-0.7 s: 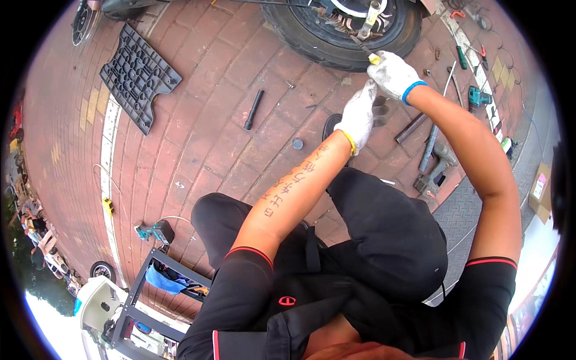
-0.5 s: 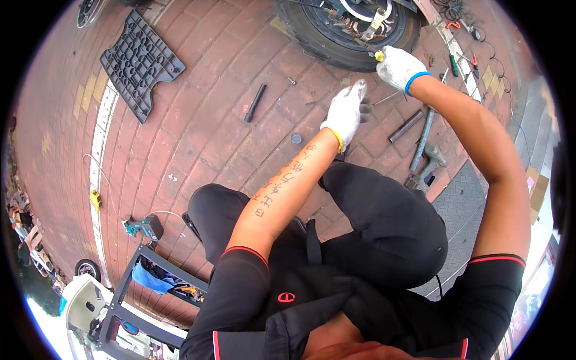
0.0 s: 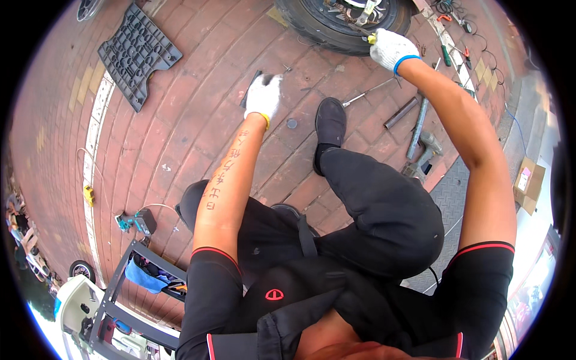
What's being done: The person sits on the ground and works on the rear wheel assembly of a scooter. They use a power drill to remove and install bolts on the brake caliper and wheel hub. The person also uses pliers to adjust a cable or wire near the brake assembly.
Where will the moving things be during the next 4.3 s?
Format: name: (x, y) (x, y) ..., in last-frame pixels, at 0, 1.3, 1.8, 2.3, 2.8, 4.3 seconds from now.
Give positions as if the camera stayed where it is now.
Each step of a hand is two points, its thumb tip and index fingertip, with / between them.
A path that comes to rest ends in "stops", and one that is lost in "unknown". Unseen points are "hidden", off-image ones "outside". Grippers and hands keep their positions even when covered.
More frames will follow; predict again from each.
green-handled pliers with yellow collar: (372, 39) (346, 45) (332, 82) (343, 86) (341, 85) (346, 48)
left hand: (277, 78)/(272, 79) (341, 14)/(343, 12) (353, 82)/(323, 71) (354, 19)/(357, 14) (350, 19)/(351, 17) (345, 15)/(351, 13)
right hand: (371, 43)/(376, 41) (334, 39)/(331, 47) (331, 80)/(315, 78) (333, 88)/(332, 92) (332, 88)/(332, 91) (337, 41)/(336, 50)

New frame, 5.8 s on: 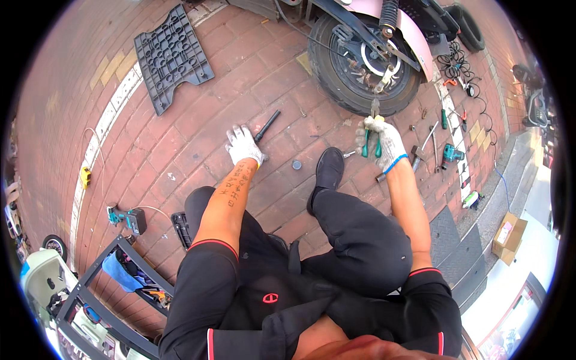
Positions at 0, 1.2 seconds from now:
green-handled pliers with yellow collar: (373, 124) (400, 186)
right hand: (368, 117)/(365, 120) (388, 196)/(388, 198)

